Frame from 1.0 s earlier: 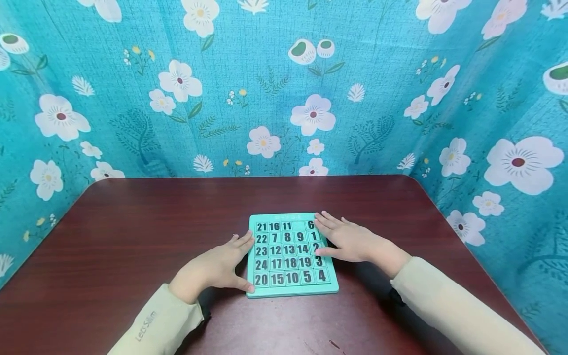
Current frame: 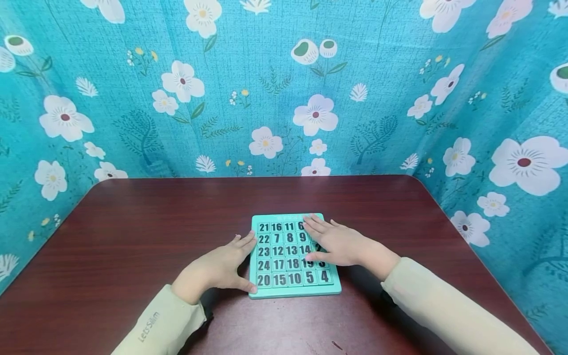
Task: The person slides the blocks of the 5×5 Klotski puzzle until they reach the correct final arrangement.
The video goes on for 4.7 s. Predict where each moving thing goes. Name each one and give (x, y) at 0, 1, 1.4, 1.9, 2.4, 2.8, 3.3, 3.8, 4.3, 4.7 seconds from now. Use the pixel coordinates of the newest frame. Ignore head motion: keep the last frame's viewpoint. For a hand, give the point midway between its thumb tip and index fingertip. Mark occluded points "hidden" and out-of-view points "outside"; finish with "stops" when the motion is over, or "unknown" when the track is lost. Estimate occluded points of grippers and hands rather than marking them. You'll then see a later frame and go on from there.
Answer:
number 2 tile: (319, 249) (319, 249) (319, 249) (320, 246) (316, 236) stops
number 3 tile: (321, 263) (321, 263) (321, 263) (322, 260) (319, 250) stops
number 4 tile: (325, 277) (325, 277) (325, 277) (325, 277) (325, 277) (325, 277) (325, 277) (325, 276) (323, 271) (322, 263)

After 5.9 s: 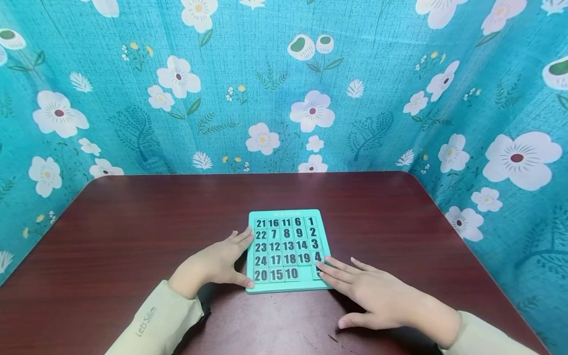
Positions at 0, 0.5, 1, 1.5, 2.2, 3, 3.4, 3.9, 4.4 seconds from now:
number 10 tile: (291, 273) (291, 273) (297, 273) (305, 273) hidden hidden hidden hidden hidden
number 15 tile: (277, 274) (277, 274) (277, 274) (277, 274) (278, 274) (290, 274) hidden hidden hidden
number 20 tile: (261, 275) (261, 275) (261, 275) (261, 275) (261, 275) (261, 275) (261, 275) (268, 275) (275, 275)
right hand: (331, 299) (315, 300) (309, 304) (314, 300) (294, 302) (293, 301) (281, 303) (287, 304) (292, 299)

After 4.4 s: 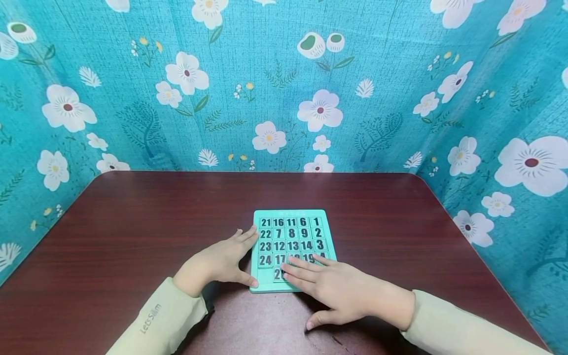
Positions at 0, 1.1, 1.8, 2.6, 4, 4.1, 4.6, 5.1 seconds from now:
number 22 tile: (265, 235) (265, 235) (265, 235) (265, 235) (265, 241) (265, 244) stops
number 23 tile: (265, 247) (265, 247) (265, 247) (265, 254) (265, 260) stops
number 24 tile: (265, 260) (265, 274) stops
right hand: (297, 300) (279, 306) (280, 272) (277, 283) (276, 268) (276, 272) (278, 258) unknown

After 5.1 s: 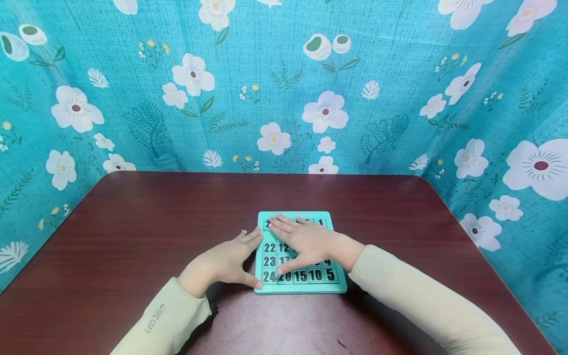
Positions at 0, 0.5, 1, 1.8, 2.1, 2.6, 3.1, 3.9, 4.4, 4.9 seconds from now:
number 11 tile: (296, 223) (296, 223) (296, 223) hidden hidden hidden (292, 225) (283, 225) stops
number 16 tile: (283, 224) (283, 224) (283, 224) (277, 224) (270, 224) stops

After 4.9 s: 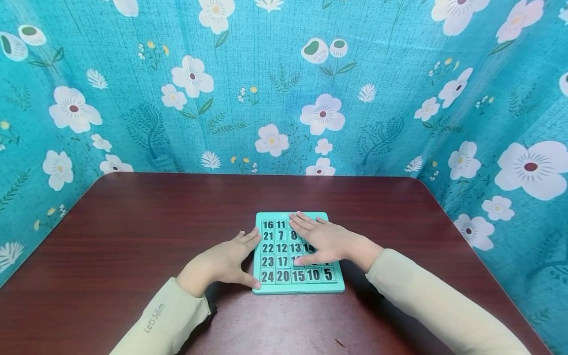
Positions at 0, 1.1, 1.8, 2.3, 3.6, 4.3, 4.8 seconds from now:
number 3 tile: (322, 247) (322, 247) (322, 247) (322, 247) hidden (321, 240) (319, 235)

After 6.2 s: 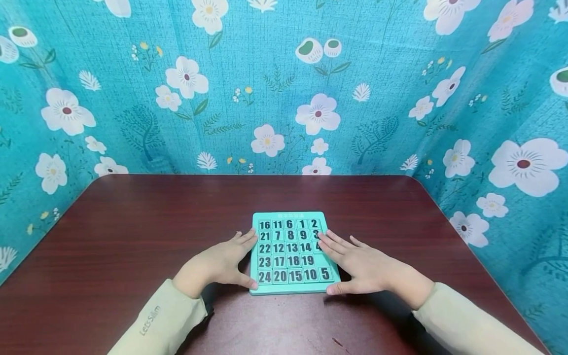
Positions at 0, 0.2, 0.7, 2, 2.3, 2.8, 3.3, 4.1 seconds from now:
number 5 tile: (325, 274) (325, 274) (325, 273) (321, 261) stops
number 10 tile: (310, 275) (310, 275) (310, 275) (310, 275) (311, 275) (319, 275) (325, 275) hidden

